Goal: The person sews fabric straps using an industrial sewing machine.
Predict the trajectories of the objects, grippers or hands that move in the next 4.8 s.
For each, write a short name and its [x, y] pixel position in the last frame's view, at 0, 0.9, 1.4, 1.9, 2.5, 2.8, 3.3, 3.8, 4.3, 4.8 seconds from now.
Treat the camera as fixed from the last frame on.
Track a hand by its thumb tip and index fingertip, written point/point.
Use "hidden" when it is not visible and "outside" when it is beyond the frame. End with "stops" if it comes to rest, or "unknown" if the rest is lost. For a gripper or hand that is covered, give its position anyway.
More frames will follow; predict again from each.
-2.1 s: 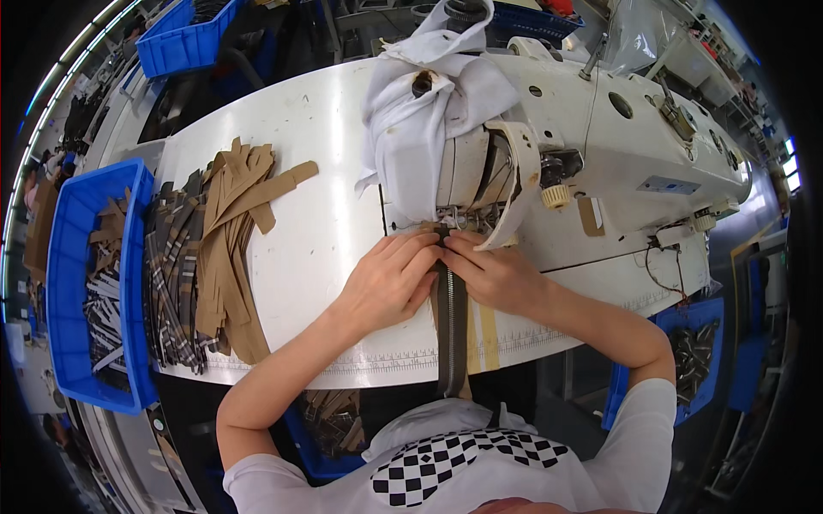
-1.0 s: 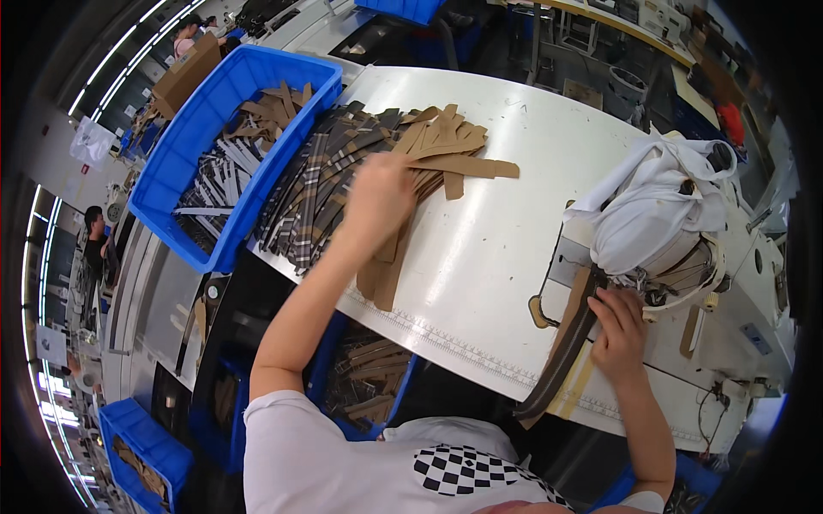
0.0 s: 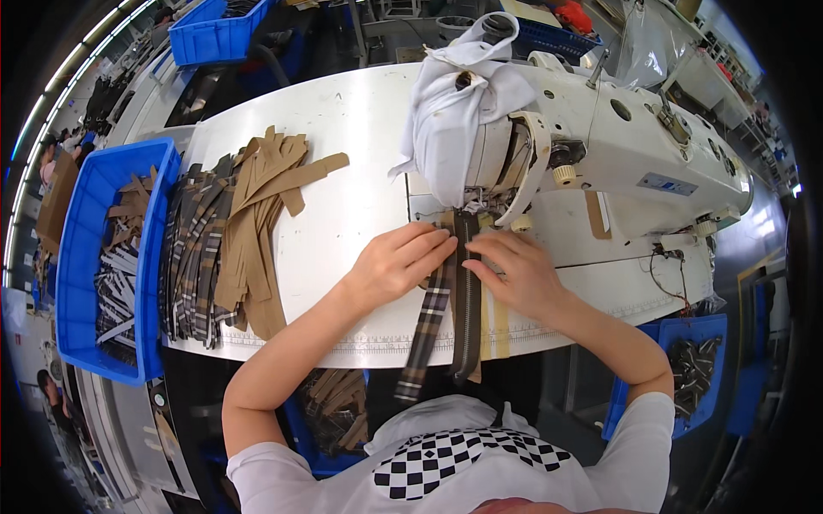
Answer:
tan fabric strip: [453, 289] hidden hidden hidden [478, 367] [455, 291] [452, 295] [454, 299] [454, 299] hidden
plaid fabric strip: [431, 315] [445, 319] [439, 319] [446, 309] [447, 308] [433, 287] [427, 293] [427, 293] [436, 291] [456, 293]
left hand: [430, 261]/[452, 238] [438, 263]/[451, 244] [436, 261]/[448, 244] [438, 259]/[454, 237] [430, 248]/[449, 229] [450, 330]/[447, 328] [443, 368]/[436, 372] [461, 364]/[478, 372] [435, 385]/[448, 368] [445, 383]/[459, 370]
right hand: [465, 269]/[471, 254] [473, 285]/[471, 246] [469, 286]/[470, 256] [471, 279]/[474, 248] [540, 208]/[542, 197] [513, 295]/[505, 276] [473, 379]/[468, 369] [490, 384]/[480, 375] [487, 384]/[477, 379] [483, 385]/[480, 379]

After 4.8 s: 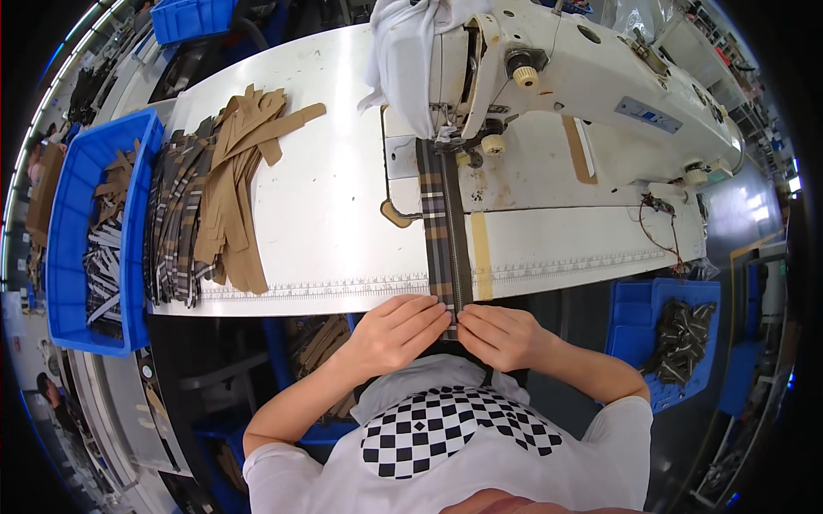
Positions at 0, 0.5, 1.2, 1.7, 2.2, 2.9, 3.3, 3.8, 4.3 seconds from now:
dark metal-toothed zipper: [458, 238] [460, 235] [456, 223] [452, 196] [439, 205] [447, 175] [450, 174] [453, 172] hidden
plaid fabric strip: [437, 238] [441, 236] [439, 233] [435, 215] [431, 218] [438, 182] [440, 179] [443, 177] hidden
left hand: [427, 331]/[442, 316] [444, 247]/[444, 230] [429, 200]/[432, 185] [425, 201]/[430, 187] [421, 205]/[423, 194] [419, 186]/[428, 173] [420, 186]/[429, 173] [426, 185]/[428, 174] [417, 189]/[429, 176]
right hand: [469, 335]/[464, 327] [470, 340]/[463, 329] [470, 302]/[460, 286] [465, 254]/[459, 241] [459, 210]/[452, 198] [468, 177]/[472, 168] [462, 167]/[466, 163] [485, 168]/[474, 154] [462, 189]/[447, 178]

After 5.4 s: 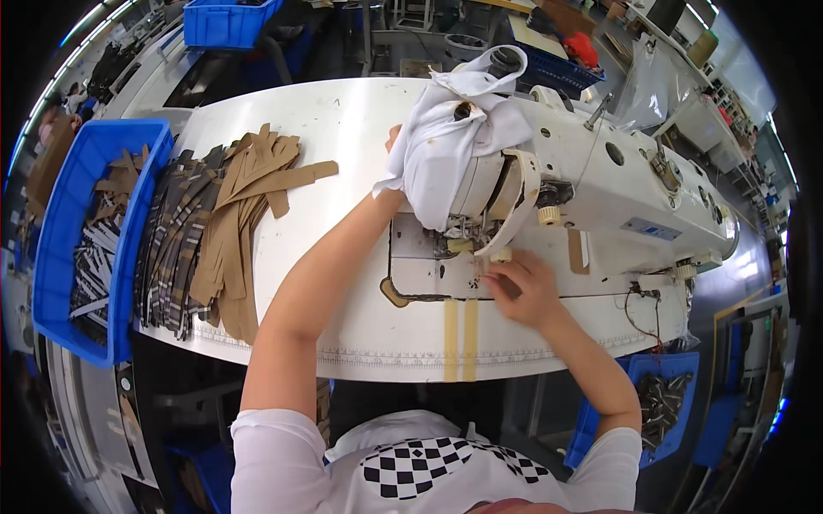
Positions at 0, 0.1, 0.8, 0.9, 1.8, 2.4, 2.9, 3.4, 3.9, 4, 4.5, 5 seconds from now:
dark metal-toothed zipper: hidden hidden [456, 335] [451, 339] [485, 333] [491, 328] [500, 348] [437, 328] [434, 328] [432, 328] [450, 322] [442, 333]
plaid fabric strip: hidden hidden [467, 337] [454, 342] [497, 336] [506, 331] [513, 353] [454, 332] [452, 330] [449, 330] [464, 322] [453, 334]
tan fabric strip: hidden hidden [229, 252] [230, 250] [217, 214] [369, 326] [426, 331] [424, 314] [422, 311] [425, 309] [435, 303] [425, 254]
plaid fabric strip: hidden hidden hidden hidden hidden hidden hidden hidden hidden hidden [163, 278] [213, 208]
left hand: [408, 131]/[408, 115] [404, 127]/[408, 118] [250, 201]/[263, 186] [242, 199]/[254, 186] [203, 158]/[206, 142] [346, 285]/[356, 255] [424, 294]/[437, 259] [421, 291]/[433, 266] [419, 288]/[430, 266] [418, 288]/[428, 264] [173, 228]/[171, 226] [220, 253]/[220, 224]
right hand: [496, 274]/[489, 266] [503, 270]/[499, 266] [447, 325]/[431, 309] [439, 317]/[422, 299] [470, 334]/[462, 309] [485, 320]/[478, 286] [494, 362]/[496, 316] [464, 298]/[451, 272] [463, 288]/[448, 270] [461, 289]/[444, 271] [492, 278]/[465, 265] [389, 302]/[380, 300]

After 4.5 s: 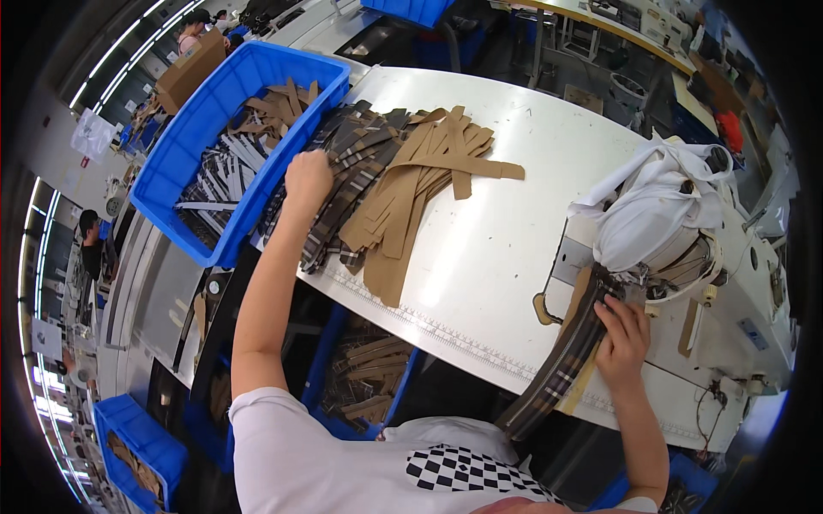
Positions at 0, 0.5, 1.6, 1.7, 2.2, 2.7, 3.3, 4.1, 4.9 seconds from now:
tan fabric strip: [561, 332] [583, 284] hidden hidden hidden hidden hidden hidden [560, 345]
plaid fabric strip: [306, 206] [399, 163] [540, 356] [540, 356] [536, 354] [536, 351] [537, 350] [543, 344] [540, 336]
left hand: [336, 165]/[333, 162] [392, 207]/[402, 181] [552, 300]/[580, 289] [553, 301]/[580, 289] [550, 301]/[579, 290] [552, 298]/[582, 286] [552, 301]/[576, 294] [557, 295]/[583, 288] [509, 405]/[505, 407]
right hand: [616, 329]/[601, 308] [540, 314]/[526, 309] [575, 331]/[591, 303] [576, 334]/[591, 305] [578, 336]/[591, 306] [581, 330]/[595, 305] [582, 332]/[590, 310] [657, 299]/[662, 291] [517, 420]/[522, 414]

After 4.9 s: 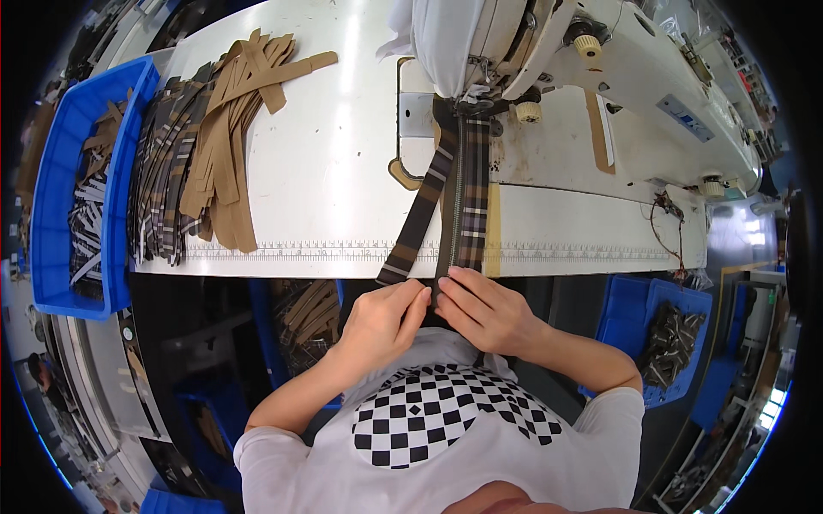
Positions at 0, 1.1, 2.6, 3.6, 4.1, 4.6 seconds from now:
dark metal-toothed zipper: [454, 206] [466, 206] [464, 199] [462, 162] [445, 168] [455, 144]
plaid fabric strip: [475, 206] [484, 207] [481, 201] [478, 167] hidden hidden
tan fabric strip: [441, 206] [448, 236] hidden hidden hidden hidden
plaid fabric strip: [422, 208] [437, 206] [450, 201] [445, 175] hidden hidden
left hand: [425, 296]/[425, 300] [404, 307]/[418, 283] [436, 166]/[450, 152] [431, 165]/[442, 151] [425, 167]/[433, 156] [423, 156]/[435, 143]
right hand: [445, 309]/[447, 300] [474, 311]/[467, 299] [472, 309]/[469, 296] [476, 223]/[465, 204] [478, 171]/[461, 153] [492, 164]/[483, 147]

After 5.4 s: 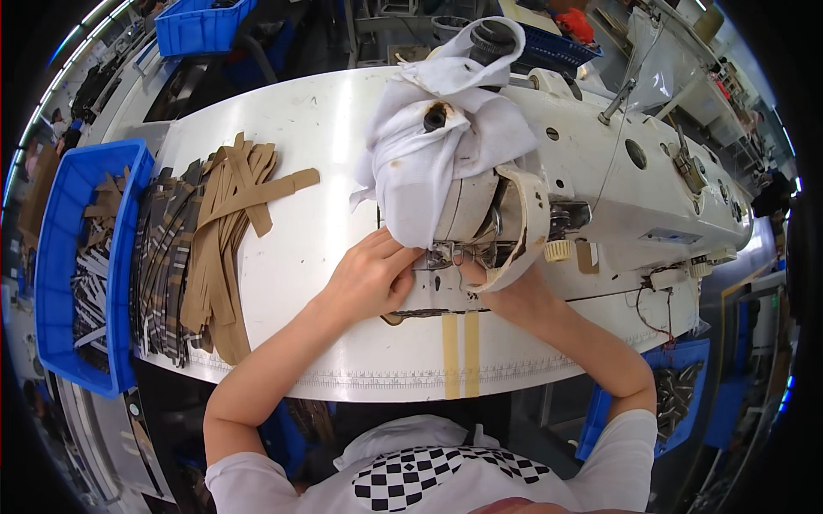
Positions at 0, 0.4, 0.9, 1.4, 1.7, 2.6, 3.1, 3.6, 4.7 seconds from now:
dark metal-toothed zipper: [433, 260] [365, 246] [258, 226] [340, 283] [334, 280] [276, 324] [275, 420] [297, 426] [297, 426]
tan fabric strip: hidden hidden [287, 218] [363, 283] [355, 280] [308, 313] hidden hidden hidden
tan fabric strip: hidden hidden [244, 221] [325, 276] [319, 274] [271, 313] hidden hidden hidden
tan fabric strip: hidden hidden hidden hidden hidden hidden hidden [216, 277] [431, 352]
left hand: [399, 272]/[416, 257] [422, 149]/[412, 130] [258, 179]/[273, 179] [335, 227]/[355, 254] [331, 225]/[350, 251] [276, 261]/[294, 287] [260, 408]/[267, 409] [218, 224]/[218, 211] [410, 303]/[407, 292]
right hand: [472, 272]/[457, 256] [495, 283]/[484, 278] [472, 259]/[474, 251] [453, 239]/[464, 230] [447, 238]/[457, 229] [487, 237]/[488, 243] [480, 244]/[483, 246] [493, 337]/[470, 312] [431, 333]/[435, 292]

